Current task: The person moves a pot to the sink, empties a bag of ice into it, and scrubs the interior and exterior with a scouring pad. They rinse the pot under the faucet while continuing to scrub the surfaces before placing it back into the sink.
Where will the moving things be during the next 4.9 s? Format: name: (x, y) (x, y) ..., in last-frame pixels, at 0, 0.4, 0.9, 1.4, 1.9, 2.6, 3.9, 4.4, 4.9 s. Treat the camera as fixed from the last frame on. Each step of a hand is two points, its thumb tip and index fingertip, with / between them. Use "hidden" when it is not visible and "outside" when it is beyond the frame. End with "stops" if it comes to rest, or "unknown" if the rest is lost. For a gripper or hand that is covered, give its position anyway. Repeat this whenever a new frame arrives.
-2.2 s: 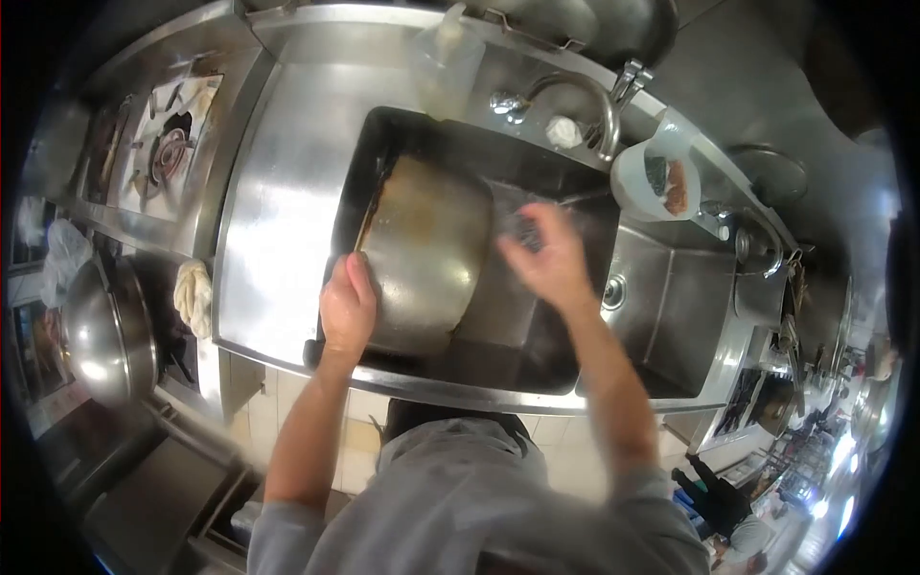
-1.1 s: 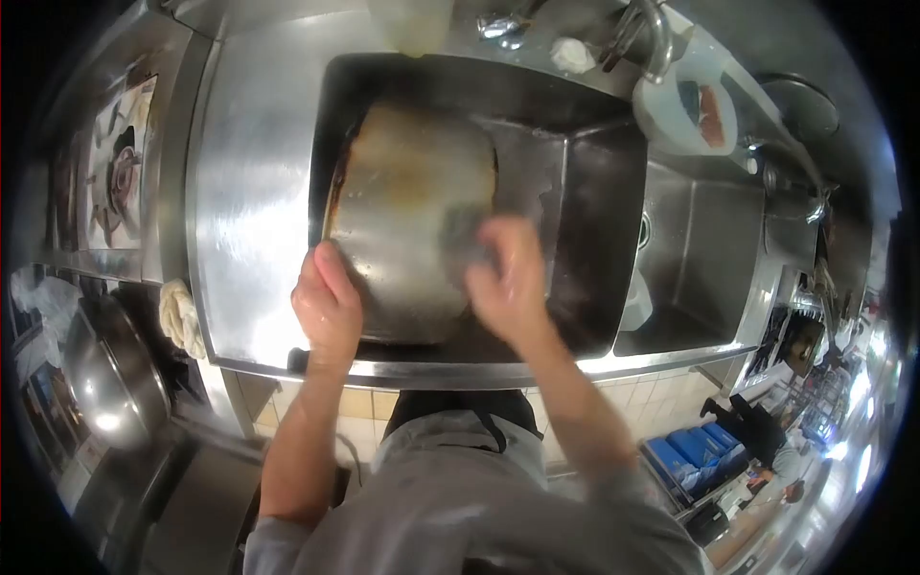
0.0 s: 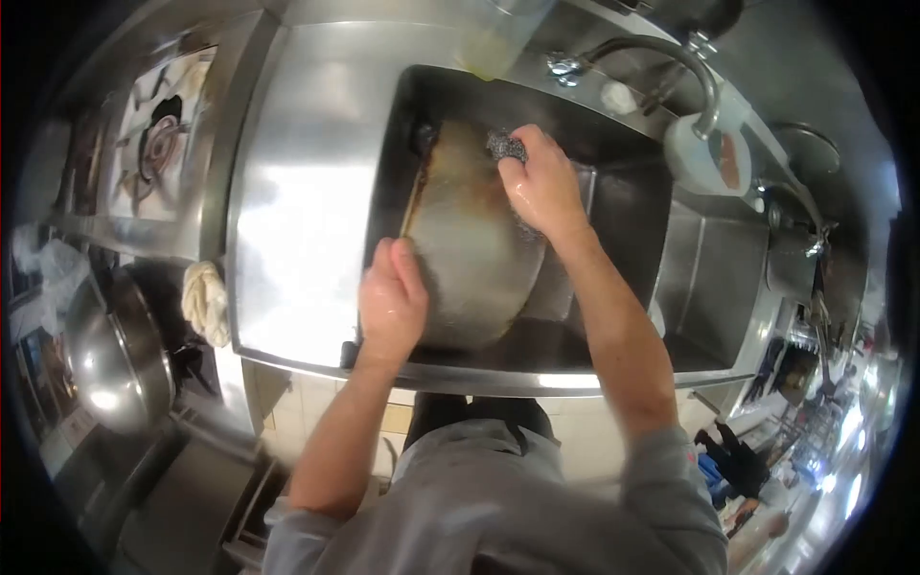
large steel pot with black handles: (469, 234) (477, 249) (541, 215) (520, 218) (520, 227) (527, 221) (526, 217) (541, 257) (613, 227)
steel wool scouring pad: (505, 147) (500, 148) (520, 283) (517, 268) (559, 148) (521, 240) (516, 195) (609, 215) (586, 285)
left hand: (403, 245)/(406, 260) (396, 370)/(380, 359) (481, 347)/(474, 319) (473, 371)/(463, 352) (477, 369)/(466, 356) (475, 364)/(464, 348) (500, 371)/(488, 351) (476, 375)/(467, 350) (569, 227)/(563, 220)
right hand: (497, 168)/(502, 142) (502, 167)/(509, 136) (528, 296)/(532, 264) (529, 259)/(529, 227) (536, 176)/(538, 147) (526, 250)/(533, 215) (543, 199)/(547, 169) (605, 231)/(611, 205) (589, 305)/(603, 278)

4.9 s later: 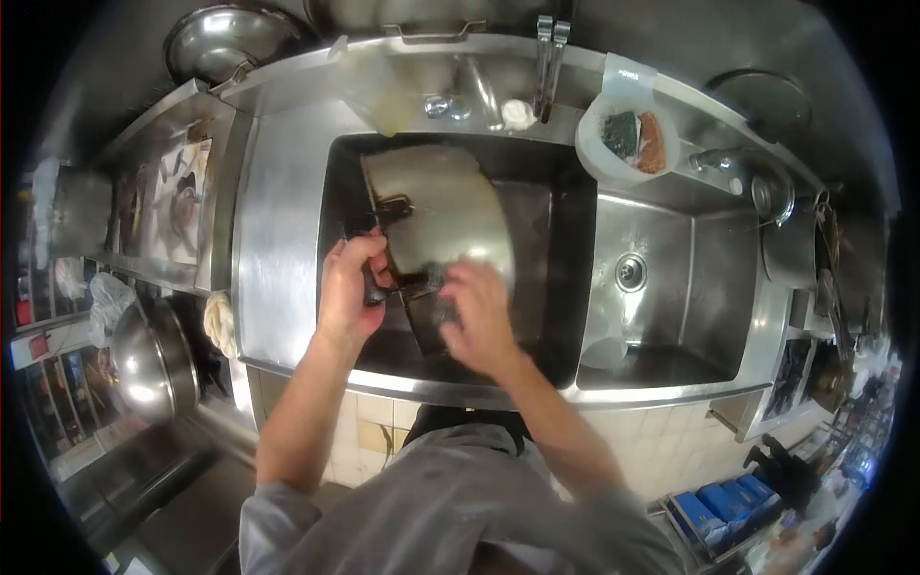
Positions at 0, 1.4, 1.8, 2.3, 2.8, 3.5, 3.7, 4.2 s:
large steel pot with black handles: (437, 237) (414, 217) (415, 230) (403, 226) (394, 237) (436, 241) (416, 227) (440, 216)
steel wool scouring pad: (443, 292) (458, 258) (410, 267) (441, 238) (441, 251) (500, 265) (432, 254) (420, 225)
left hand: (382, 244)/(384, 240) (349, 150)/(340, 161) (334, 130)/(327, 137) (358, 242)/(381, 235) (384, 267)/(409, 281) (492, 290)/(506, 288) (411, 237)/(429, 244) (400, 200)/(408, 199)
right hand: (456, 311)/(453, 284) (460, 262)/(457, 232) (424, 270)/(425, 243) (440, 253)/(444, 227) (449, 269)/(439, 244) (505, 284)/(499, 258) (440, 270)/(432, 243) (450, 229)/(442, 202)

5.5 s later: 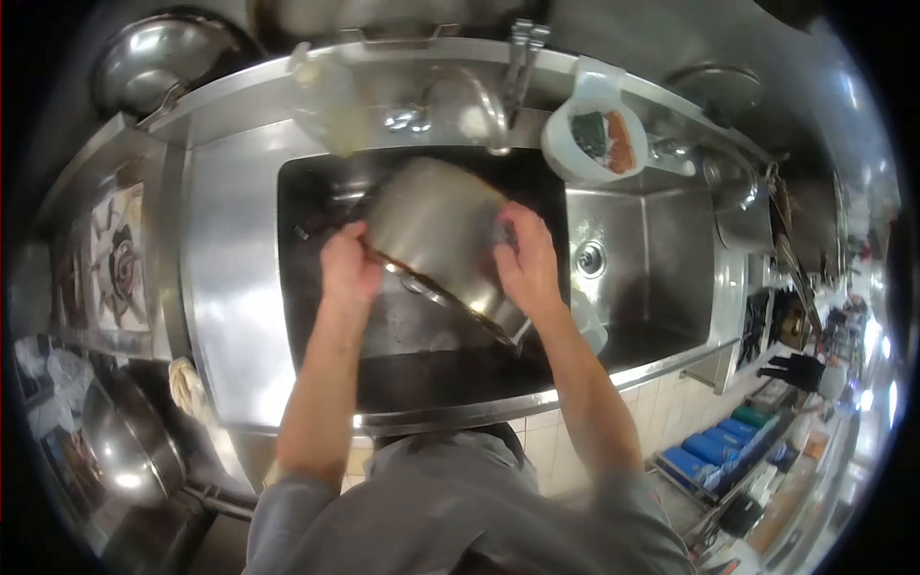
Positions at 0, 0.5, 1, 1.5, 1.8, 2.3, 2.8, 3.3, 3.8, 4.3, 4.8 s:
large steel pot with black handles: (443, 244) (431, 247) (397, 259) (413, 267) (411, 253) (425, 270) (427, 273) (418, 254) (421, 257) (420, 263) (413, 262)
steel wool scouring pad: (505, 233) (400, 265) (460, 221) (497, 242) (465, 263) (423, 323) (401, 294) (401, 283) (466, 293) (450, 301) (425, 304)
left hand: (361, 224)/(361, 218) (447, 305)/(428, 274) (464, 345)/(465, 356) (402, 285)/(434, 288) (332, 223)/(361, 223) (452, 411)/(435, 360) (424, 420)/(412, 380) (414, 407)/(403, 375) (413, 407)/(402, 375) stops
right hand: (502, 247)/(501, 219) (422, 279)/(406, 248) (469, 242)/(461, 216) (507, 260)/(496, 232) (479, 281)/(467, 254) (428, 341)/(419, 316) (431, 287)/(421, 265) (413, 293)/(400, 266) (462, 298)/(456, 272) (455, 315)/(445, 295) (429, 321)/(415, 301)

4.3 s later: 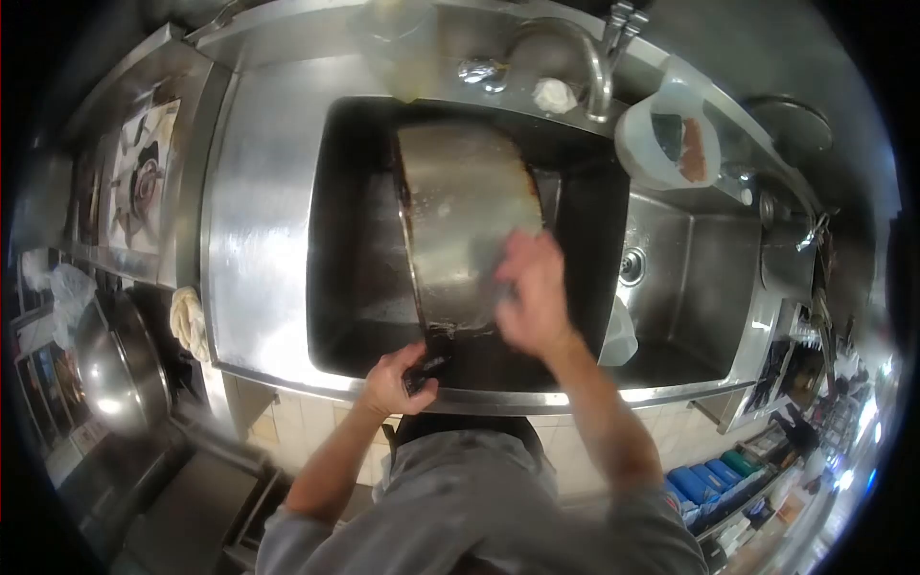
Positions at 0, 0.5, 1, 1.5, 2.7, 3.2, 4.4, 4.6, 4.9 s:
large steel pot with black handles: (467, 230) (460, 227) (458, 278) (484, 258) (451, 244) (472, 228) (401, 230) (412, 240) (452, 240)
steel wool scouring pad: (497, 276) (471, 274) (524, 240) (494, 278) (470, 142) (467, 246) (502, 286) (528, 285) (513, 292)
left hand: (432, 382)/(425, 345) (426, 382)/(421, 340) (482, 361)/(467, 320) (476, 177)/(479, 187) (421, 214)/(412, 215) (379, 138)/(378, 151) (460, 312)/(469, 307) (476, 285)/(501, 288) (447, 263)/(483, 267)
right hand: (498, 293)/(494, 268) (470, 293)/(461, 268) (523, 260)/(525, 226) (498, 298)/(511, 259) (476, 171)/(470, 144) (479, 266)/(479, 229) (502, 297)/(504, 274) (525, 298)/(525, 271) (507, 303)/(499, 275)

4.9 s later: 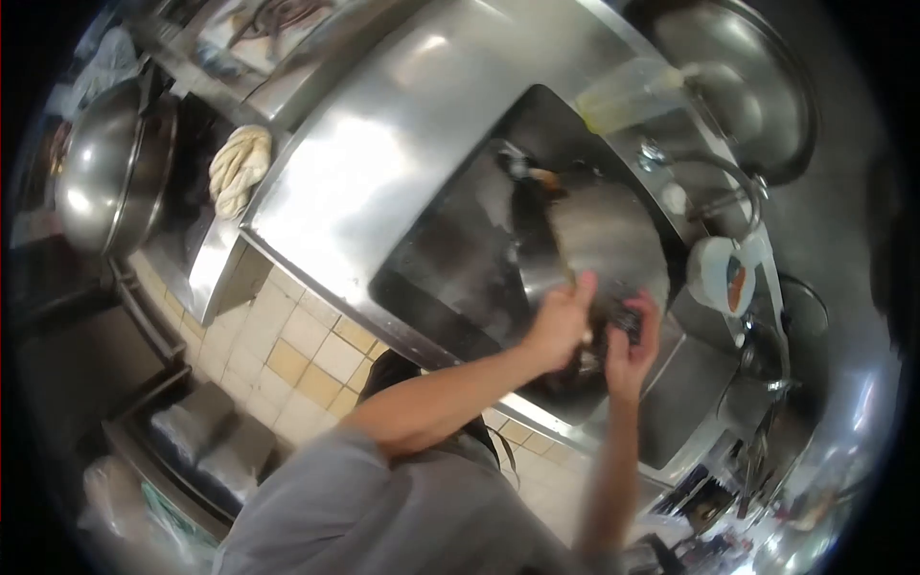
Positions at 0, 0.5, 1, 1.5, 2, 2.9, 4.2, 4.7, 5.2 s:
large steel pot with black handles: (597, 259) (710, 281) (735, 289) (756, 321) (691, 300) (690, 295) (592, 193) (591, 198) (667, 239)
steel wool scouring pad: (625, 321) (586, 258) (602, 271) (660, 283) (750, 283) (768, 278) (585, 198) (584, 180) (611, 196)
left hand: (583, 273)/(600, 291) (576, 267)/(580, 265) (587, 224)/(586, 230) (622, 267)/(615, 260) (575, 199)/(570, 205) (570, 187)/(565, 198) (541, 171)/(544, 169) (519, 164)/(524, 160) (544, 198)/(548, 197)
right hand: (613, 326)/(625, 303) (606, 272)/(615, 249) (600, 297)/(616, 272) (651, 303)/(667, 284) (749, 285)/(757, 272) (757, 281)/(767, 264) (583, 205)/(582, 189) (588, 189)/(587, 179) (613, 214)/(616, 193)

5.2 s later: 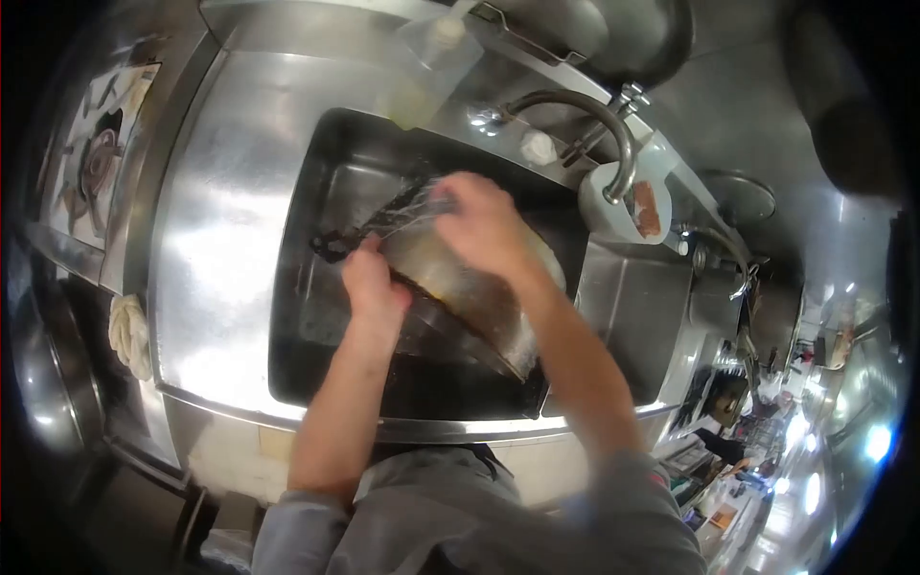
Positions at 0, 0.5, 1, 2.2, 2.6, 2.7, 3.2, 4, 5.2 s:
large steel pot with black handles: (471, 276) (449, 272) (538, 312) outside stops
steel wool scouring pad: (440, 200) (534, 247) (476, 288) (607, 366) (668, 322) (689, 304) (790, 444) (816, 376) hidden
left hand: (375, 234)/(382, 227) (320, 241)/(330, 238) (378, 264)/(390, 253) (581, 400)/(610, 333) (560, 261)/(546, 164) (679, 351)/(711, 233) (773, 457)/(801, 430) (793, 406)/(835, 347) unknown
right hand: (449, 219)/(445, 193) (517, 272)/(521, 248) (483, 304)/(480, 284) (615, 400)/(629, 342) (592, 478)/(597, 455) (574, 491)/(579, 474) (543, 494)/(545, 481) (533, 499)/(534, 488) (499, 500)/(498, 492)

